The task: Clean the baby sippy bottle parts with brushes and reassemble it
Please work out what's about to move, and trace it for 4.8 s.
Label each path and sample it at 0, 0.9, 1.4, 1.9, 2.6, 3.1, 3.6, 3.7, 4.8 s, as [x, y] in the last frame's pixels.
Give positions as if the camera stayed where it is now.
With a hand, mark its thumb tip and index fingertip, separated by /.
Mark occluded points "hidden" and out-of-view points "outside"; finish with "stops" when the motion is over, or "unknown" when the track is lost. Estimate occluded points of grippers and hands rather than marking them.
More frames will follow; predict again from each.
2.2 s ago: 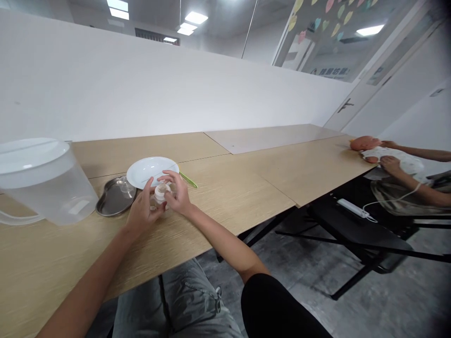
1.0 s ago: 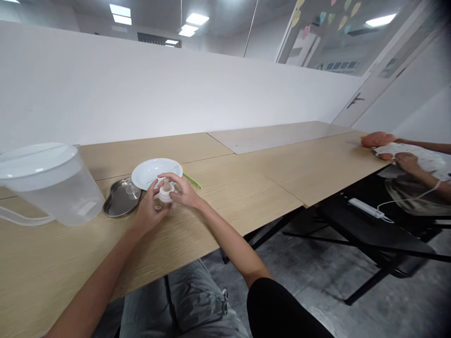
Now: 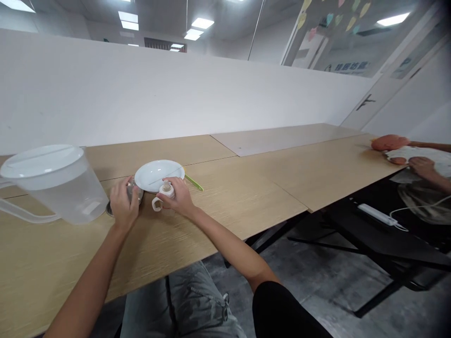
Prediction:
clear dome bottle cap: [131, 189] [130, 189] [138, 187] [143, 192] [165, 186] [167, 186] [167, 187] [167, 187] [171, 186]
left hand: [138, 188]/[132, 176] [136, 191]/[129, 183] [147, 191]/[132, 179] [150, 199]/[137, 190] [163, 198]/[157, 179] [164, 198]/[160, 184] [163, 197]/[160, 187] [163, 197]/[160, 188] [175, 205]/[165, 188]

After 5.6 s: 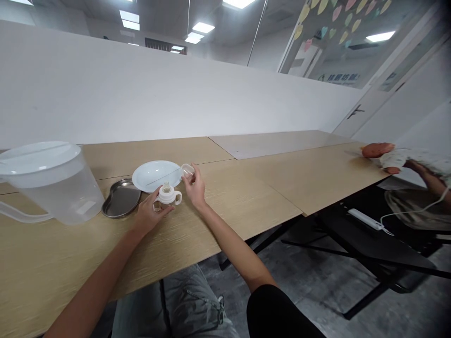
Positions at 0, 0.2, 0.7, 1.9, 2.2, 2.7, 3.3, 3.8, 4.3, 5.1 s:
clear dome bottle cap: [187, 171] [183, 171] [174, 178] [170, 181] hidden hidden hidden hidden hidden hidden
right hand: [183, 175]/[190, 164] [183, 178]/[185, 166] [182, 180]/[177, 168] [177, 179]/[171, 177] [173, 185]/[169, 181] [165, 201]/[164, 189] [163, 203]/[164, 187] [165, 199]/[164, 183] [169, 202]/[163, 185] [172, 197]/[169, 178]

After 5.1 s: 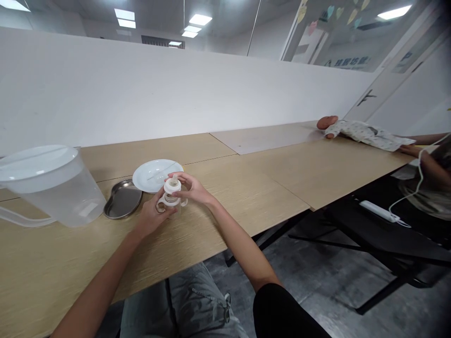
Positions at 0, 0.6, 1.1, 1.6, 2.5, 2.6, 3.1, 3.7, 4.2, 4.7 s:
white collar with nipple and straw: [173, 185] [181, 171] [180, 150] [178, 156] [162, 180] [161, 180] [156, 175] [160, 170] [164, 174] [164, 177]
right hand: [172, 196]/[168, 177] [180, 181]/[180, 163] [175, 158]/[178, 143] [173, 160]/[177, 150] [163, 187]/[157, 177] [158, 187]/[158, 178] [153, 184]/[154, 174] [160, 176]/[158, 166] [171, 169]/[157, 163] [170, 173]/[160, 173]

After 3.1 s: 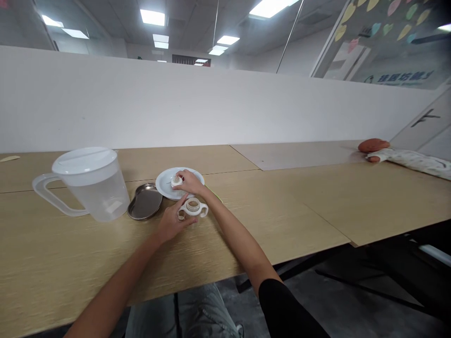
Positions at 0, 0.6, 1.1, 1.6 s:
right hand: [174, 189]/[175, 179] [180, 182]/[180, 172] [192, 177]/[180, 169] [191, 181]/[181, 179]

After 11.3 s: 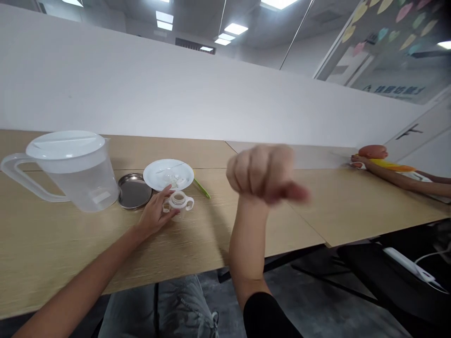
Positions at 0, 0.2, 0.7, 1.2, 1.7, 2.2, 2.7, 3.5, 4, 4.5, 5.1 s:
green bottle brush with yellow sponge: [200, 188] [200, 188] [197, 183] [200, 175] [198, 176] [198, 176] [198, 176] [197, 177] [197, 175] [197, 173] [194, 169]
left hand: [177, 209]/[172, 185] [176, 208]/[172, 185] [177, 210]/[171, 185] [177, 211]/[173, 188] [177, 212]/[173, 187] [177, 212]/[173, 187] [177, 212]/[173, 188] [177, 212]/[173, 188] [178, 211]/[172, 187] [175, 208]/[169, 185] [153, 193]/[154, 182]

